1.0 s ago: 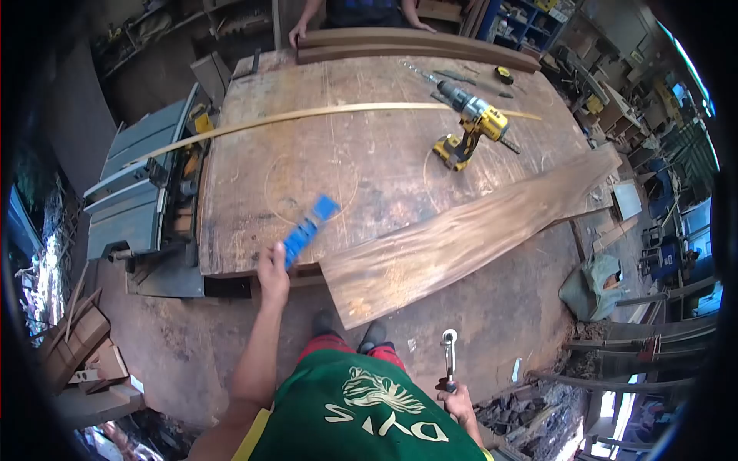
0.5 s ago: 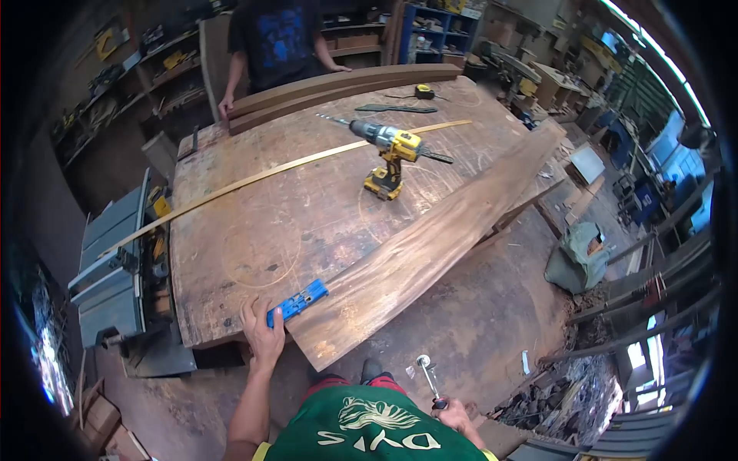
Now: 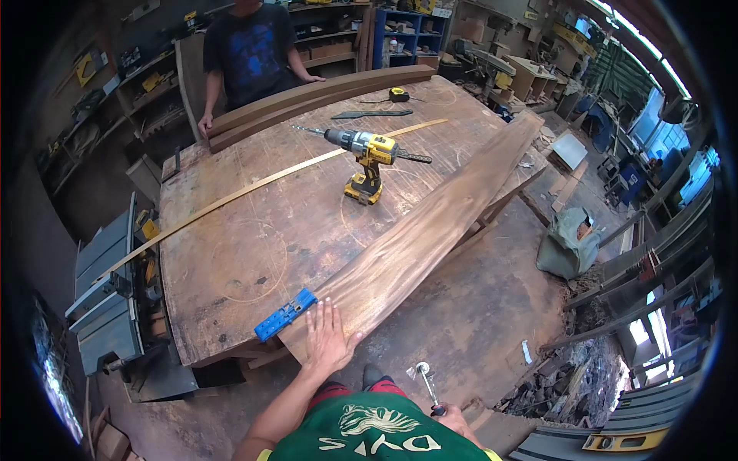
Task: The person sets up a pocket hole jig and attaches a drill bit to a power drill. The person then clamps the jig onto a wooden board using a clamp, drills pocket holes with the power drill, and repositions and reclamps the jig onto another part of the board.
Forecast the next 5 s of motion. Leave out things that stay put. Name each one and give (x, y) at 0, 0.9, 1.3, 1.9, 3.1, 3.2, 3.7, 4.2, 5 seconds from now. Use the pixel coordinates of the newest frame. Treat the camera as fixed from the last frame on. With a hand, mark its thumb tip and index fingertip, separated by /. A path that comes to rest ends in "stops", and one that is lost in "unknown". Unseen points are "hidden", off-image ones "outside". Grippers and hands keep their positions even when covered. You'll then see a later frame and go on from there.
blue pocket hole jig: (286, 315) (286, 315) (289, 314) (289, 327) (295, 334) stops
metal locking clamp with black grip: (431, 391) (427, 385) (365, 402) (310, 387) (304, 365) (304, 361) (297, 359) stops
left hand: (360, 335)/(333, 307) (268, 395)/(274, 396) (267, 326)/(265, 325) (267, 339)/(269, 341) (275, 344)/(277, 344) (275, 342)/(277, 341) (281, 336)/(284, 333) stops
right hand: (430, 420)/(436, 410) (440, 407)/(444, 394) (385, 421)/(382, 405) (309, 423)/(314, 412) (290, 401)/(299, 387) (290, 397)/(298, 386) (288, 390)/(299, 380) (282, 396)/(293, 381) (284, 389)/(296, 380)

